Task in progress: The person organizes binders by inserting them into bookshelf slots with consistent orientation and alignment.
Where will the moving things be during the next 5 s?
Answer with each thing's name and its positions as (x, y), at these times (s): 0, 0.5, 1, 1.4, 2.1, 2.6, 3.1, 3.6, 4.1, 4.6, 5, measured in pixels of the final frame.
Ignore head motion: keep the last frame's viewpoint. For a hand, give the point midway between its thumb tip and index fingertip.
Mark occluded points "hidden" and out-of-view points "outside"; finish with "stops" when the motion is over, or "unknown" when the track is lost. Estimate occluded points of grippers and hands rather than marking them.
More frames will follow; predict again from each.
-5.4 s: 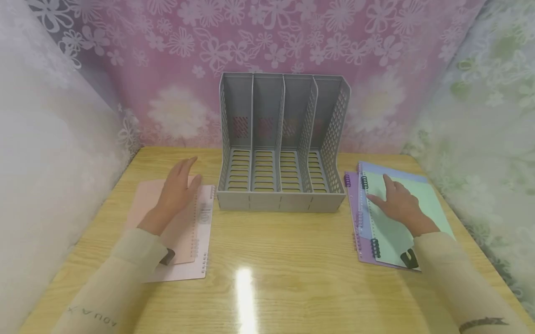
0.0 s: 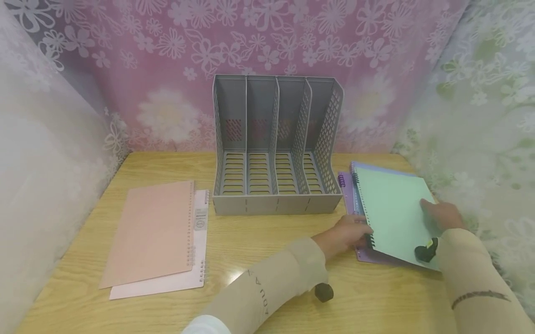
mint green ring binder notebook: (398, 215) (398, 206) (380, 187) (354, 180) (310, 172) (293, 172) (280, 178) (271, 183) (269, 183) stops
left hand: (377, 225) (368, 218) (346, 206) (318, 201) (277, 195) (260, 193) (254, 197) (245, 194) (241, 195) stops

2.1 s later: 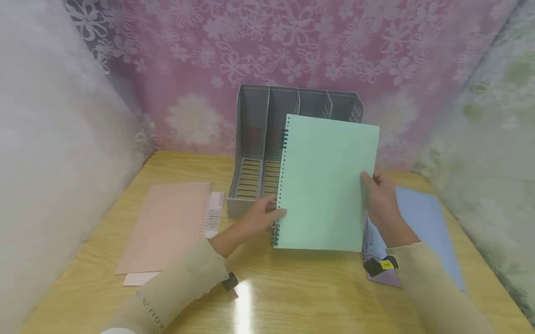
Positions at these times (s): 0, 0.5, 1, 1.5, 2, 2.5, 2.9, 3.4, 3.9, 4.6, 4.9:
mint green ring binder notebook: (326, 183) (309, 181) (295, 186) (286, 190) (284, 190) (282, 190) (282, 192) (280, 193) stops
left hand: (291, 202) (274, 199) (268, 202) (260, 199) (256, 199) (253, 200) (252, 201) (245, 189) (247, 189) (250, 187) (254, 188)
right hand: (367, 172) (350, 169) (341, 173) (333, 177) (329, 178) (324, 183) stops

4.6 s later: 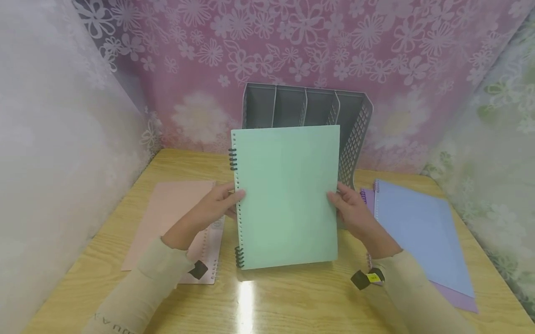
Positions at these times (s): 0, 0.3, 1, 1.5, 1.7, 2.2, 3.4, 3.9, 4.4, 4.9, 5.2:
mint green ring binder notebook: (288, 197) (285, 195) (288, 190) (288, 188) (286, 185) (282, 181) (242, 146) (208, 120) (175, 107) (192, 103) (204, 104)
left hand: (256, 188) (259, 189) (259, 190) (259, 186) (257, 185) (255, 183) (221, 168) (199, 156) (183, 150) (198, 147) (206, 145)
right hand: (331, 186) (330, 188) (334, 187) (333, 188) (335, 189) (346, 182) (350, 192) stops

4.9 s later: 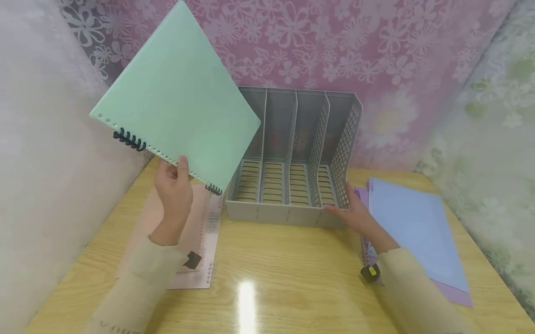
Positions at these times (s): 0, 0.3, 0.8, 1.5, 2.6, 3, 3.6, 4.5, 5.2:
mint green ring binder notebook: (181, 107) (194, 108) (211, 111) (232, 115) (246, 117) (250, 120) (257, 131) (260, 142) (259, 143)
left hand: (188, 149) (197, 148) (212, 146) (225, 151) (237, 145) (248, 152) (256, 155) (265, 163) (264, 165)

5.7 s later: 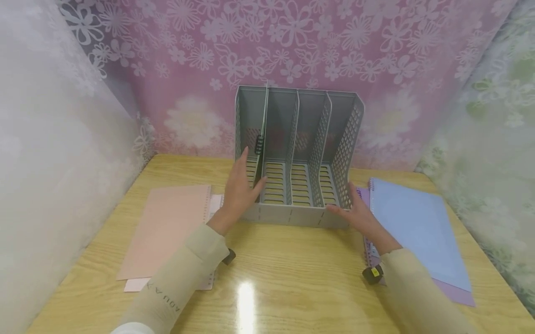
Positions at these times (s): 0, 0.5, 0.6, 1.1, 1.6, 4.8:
left hand: (263, 162) (262, 162) (264, 163) (281, 178) (311, 189) (374, 231)
right hand: (345, 192) (353, 187) (357, 185) (378, 183) (392, 188) unknown

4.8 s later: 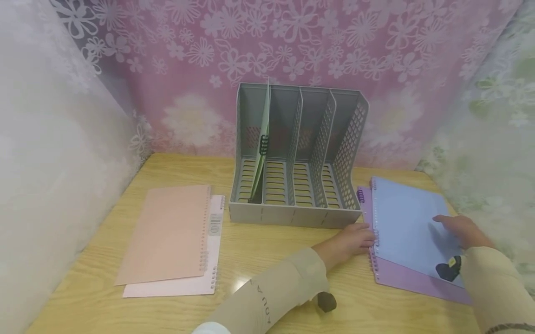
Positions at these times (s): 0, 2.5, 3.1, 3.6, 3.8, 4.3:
light blue ring binder notebook: (415, 228) (411, 208) (397, 206) (392, 205) (385, 202) (359, 201)
left hand: (378, 231) (376, 222) (359, 215) (351, 215) (343, 212) (324, 210)

